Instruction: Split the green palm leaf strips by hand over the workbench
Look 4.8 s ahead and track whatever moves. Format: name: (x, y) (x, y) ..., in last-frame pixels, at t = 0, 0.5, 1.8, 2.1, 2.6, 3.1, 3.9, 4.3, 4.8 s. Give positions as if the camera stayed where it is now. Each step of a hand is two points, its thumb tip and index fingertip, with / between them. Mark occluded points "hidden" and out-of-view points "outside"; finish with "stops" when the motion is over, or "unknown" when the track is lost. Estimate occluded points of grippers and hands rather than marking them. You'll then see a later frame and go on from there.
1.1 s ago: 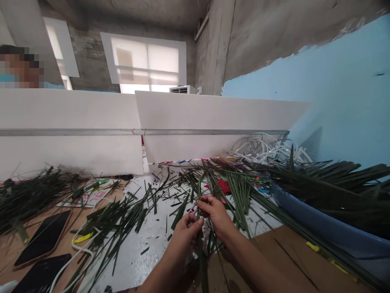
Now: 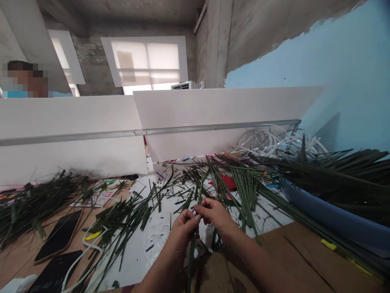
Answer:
green palm leaf strip: (196, 216) (195, 213) (211, 208) (215, 209) (199, 207) (202, 208) (201, 207) (206, 207) (213, 210)
left hand: (200, 214)/(192, 222) (195, 208)/(194, 221) (209, 221)/(206, 233) (210, 221)/(206, 235) (197, 210)/(199, 223) (198, 213)/(200, 226) (197, 211)/(201, 221) (202, 217)/(207, 223) (210, 227)/(212, 228)
right hand: (194, 205)/(203, 211) (196, 204)/(199, 211) (211, 191)/(214, 196) (220, 186)/(221, 191) (196, 213)/(194, 207) (195, 207)/(197, 208) (195, 207)/(195, 208) (201, 201)/(201, 207) (212, 189)/(213, 200)

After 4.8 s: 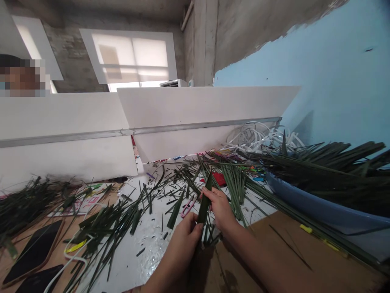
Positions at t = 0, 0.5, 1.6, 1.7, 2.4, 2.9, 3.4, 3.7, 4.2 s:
green palm leaf strip: (204, 208) (198, 210) (208, 203) (204, 205) (200, 193) (208, 195) (206, 193) (206, 196) (188, 208)
left hand: (202, 224)/(203, 226) (197, 224)/(195, 228) (205, 227)/(201, 230) (201, 225)/(198, 229) (196, 216)/(195, 221) (200, 220)/(197, 227) (189, 212)/(186, 221) (187, 212)/(189, 212) (191, 211)/(197, 204)
right hand: (202, 187)/(204, 197) (200, 189)/(202, 196) (210, 182)/(214, 190) (205, 185)/(209, 193) (196, 196)/(197, 200) (209, 183)/(211, 189) (210, 183)/(215, 189) (210, 183)/(213, 188) (198, 188)/(199, 200)

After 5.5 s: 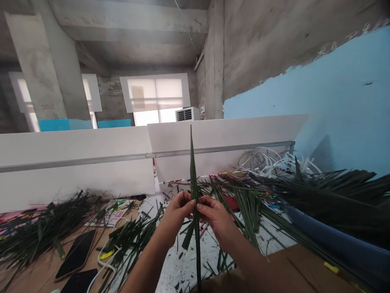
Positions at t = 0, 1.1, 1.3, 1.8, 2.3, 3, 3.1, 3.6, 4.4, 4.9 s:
green palm leaf strip: (196, 205) (209, 208) (207, 213) (204, 227) (205, 229) (205, 229) (205, 229) (208, 231) stops
left hand: (198, 199)/(193, 203) (201, 221)/(204, 225) (207, 234)/(211, 241) (209, 247)/(207, 250) (204, 242)/(203, 248) (203, 241)/(203, 248) (202, 241)/(203, 249) (204, 246)/(203, 253) (208, 247)/(206, 255) (209, 242)/(209, 247)
right hand: (196, 204)/(196, 203) (208, 211)/(211, 212) (206, 214)/(209, 216) (203, 230)/(206, 233) (204, 238)/(205, 237) (202, 237)/(204, 238) (202, 238)/(204, 236) (206, 236)/(207, 234) (210, 231)/(212, 231) (207, 233)/(208, 229)

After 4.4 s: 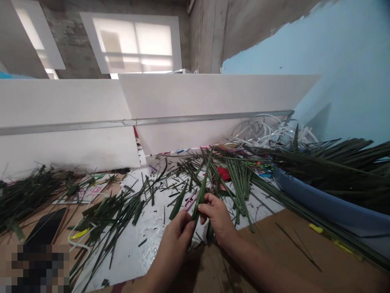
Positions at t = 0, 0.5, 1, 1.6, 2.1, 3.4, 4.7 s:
left hand: (195, 222)/(193, 229) (196, 218)/(197, 222) (194, 215)/(191, 222) (194, 219)/(188, 227) (201, 228)/(194, 234) (193, 214)/(188, 222) (194, 213)/(191, 218)
right hand: (199, 206)/(200, 205) (195, 208)/(196, 203) (193, 206)/(194, 208) (195, 209)/(196, 209) (202, 200)/(202, 201) (192, 207)/(194, 208) (193, 210)/(194, 210)

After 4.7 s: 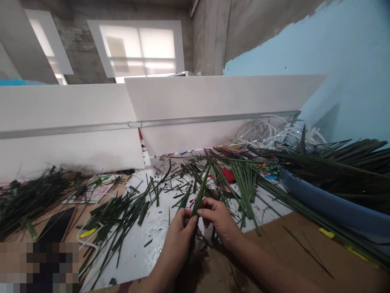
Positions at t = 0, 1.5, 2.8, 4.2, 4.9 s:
left hand: (199, 214)/(196, 219) (197, 219)/(197, 223) (203, 221)/(197, 228) (196, 218)/(192, 225) (198, 218)/(198, 222)
right hand: (198, 211)/(199, 212) (197, 213)/(197, 213) (206, 194)/(207, 195) (197, 219)/(195, 219) (198, 216)/(197, 214)

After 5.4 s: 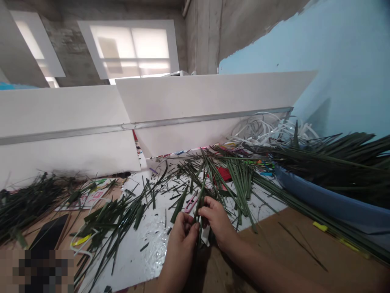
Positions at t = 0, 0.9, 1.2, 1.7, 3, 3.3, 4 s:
green palm leaf strip: (199, 213) (201, 218) (191, 219) (192, 218) (187, 222) stops
left hand: (200, 222)/(194, 226) (203, 227)/(197, 234) (195, 220)/(191, 227) (194, 218)/(191, 224) (190, 213)/(186, 220) (189, 212)/(186, 220) (193, 218)/(189, 228)
right hand: (198, 213)/(197, 210) (202, 201)/(201, 202) (192, 220)/(192, 219) (195, 217)/(194, 217) (192, 218)/(190, 218) (194, 217)/(194, 220) (189, 215)/(190, 216)

